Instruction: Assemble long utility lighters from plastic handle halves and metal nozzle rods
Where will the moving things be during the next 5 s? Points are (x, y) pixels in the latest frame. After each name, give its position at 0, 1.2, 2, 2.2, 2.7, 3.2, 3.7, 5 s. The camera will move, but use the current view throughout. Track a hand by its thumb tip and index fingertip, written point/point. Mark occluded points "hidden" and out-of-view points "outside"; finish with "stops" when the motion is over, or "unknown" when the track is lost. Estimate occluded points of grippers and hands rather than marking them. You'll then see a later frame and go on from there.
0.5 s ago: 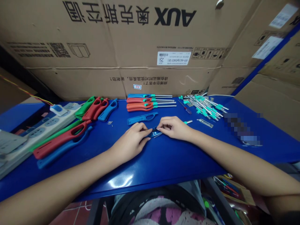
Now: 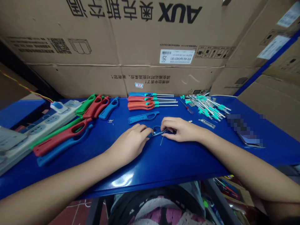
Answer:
small green plastic trigger: hidden hidden hidden hidden hidden hidden (192, 111) (167, 118)
left hand: (147, 138)/(153, 134) (148, 138)/(155, 137) (147, 135)/(155, 133) (147, 135)/(154, 132) (146, 135)/(157, 130) (147, 134)/(156, 129) (151, 136)/(156, 131) (152, 134)/(153, 128)
right hand: (165, 135)/(163, 134) (165, 134)/(165, 134) (201, 112)/(198, 109) (205, 113)/(200, 109) (203, 111)/(198, 110) (201, 112)/(197, 109) (195, 107)/(193, 106) (172, 120)/(173, 121)

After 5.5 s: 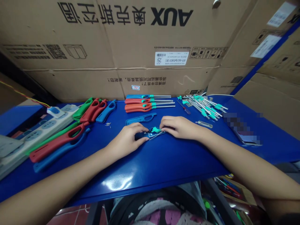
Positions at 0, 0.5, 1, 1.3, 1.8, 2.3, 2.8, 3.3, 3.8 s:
right hand: (162, 129)/(161, 132) (159, 133)/(158, 134) (159, 134)/(159, 136) stops

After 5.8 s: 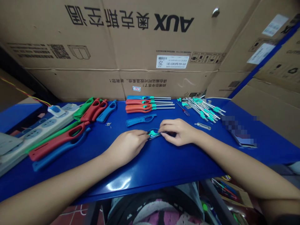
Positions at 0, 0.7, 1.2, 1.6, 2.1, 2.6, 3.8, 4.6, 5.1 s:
small clear lighter gas tank: (203, 126) (202, 126) (179, 113) (159, 125) (145, 127) (146, 128) (148, 132) stops
right hand: (164, 134)/(159, 134) (203, 129)/(202, 128) (178, 118)/(178, 117) (156, 131)/(158, 127) (153, 141)/(152, 133) (155, 132)/(156, 131) (156, 130)/(155, 132) (156, 132)/(156, 134) (155, 133)/(157, 135)

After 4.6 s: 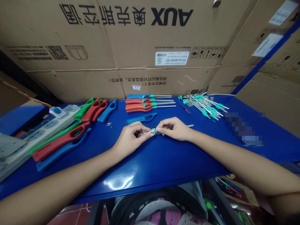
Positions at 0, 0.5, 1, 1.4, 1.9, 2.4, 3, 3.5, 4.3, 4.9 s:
left hand: (153, 134)/(151, 132) (154, 135)/(152, 133) (154, 134)/(152, 130) (152, 133)/(152, 130) (152, 134)/(152, 131) (152, 133)/(152, 130) (153, 133)/(153, 130) (147, 134)/(148, 129) (146, 132)/(148, 131) (145, 132)/(146, 132)
right hand: (156, 131)/(157, 133) (155, 132)/(157, 135) (155, 129)/(157, 131) (156, 127)/(158, 128) (155, 130)/(156, 130) (155, 126)/(157, 127) (155, 128)/(158, 129) (160, 116)/(159, 122) (160, 125)/(155, 124) (160, 133)/(151, 129)

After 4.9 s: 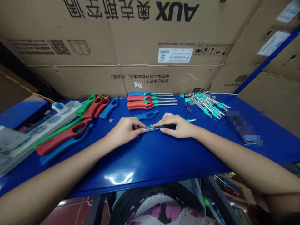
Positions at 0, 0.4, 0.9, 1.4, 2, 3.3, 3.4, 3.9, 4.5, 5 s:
left hand: (147, 129)/(147, 129) (147, 130)/(147, 129) (145, 130)/(148, 130) (148, 131)/(151, 127) (149, 132)/(151, 129) (149, 131)/(150, 129) (149, 131)/(150, 129) (153, 137)/(159, 129) stops
right hand: (161, 131)/(153, 127) (162, 131)/(153, 127) (162, 127)/(155, 123) (171, 125)/(171, 124) (169, 127)/(172, 125) (167, 125)/(166, 124) (166, 126)/(164, 126) (165, 126)/(163, 129) (171, 128)/(166, 128) (171, 128)/(166, 128)

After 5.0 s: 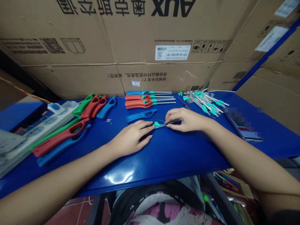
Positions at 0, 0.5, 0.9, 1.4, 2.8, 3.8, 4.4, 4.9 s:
blue plastic handle cover half: (141, 115) (141, 115) (141, 115) (141, 115) (149, 121) (151, 126) stops
left hand: (151, 137)/(157, 129) (151, 137)/(157, 128) (151, 137)/(158, 129) (151, 136)/(158, 128) (147, 125)/(146, 117) (146, 132)/(147, 125) stops
right hand: (169, 126)/(165, 127) (169, 126)/(164, 127) (169, 127)/(165, 128) (169, 128)/(165, 128) (164, 123)/(168, 120) (165, 126)/(169, 124) (165, 127)/(170, 125) (165, 126)/(168, 123)

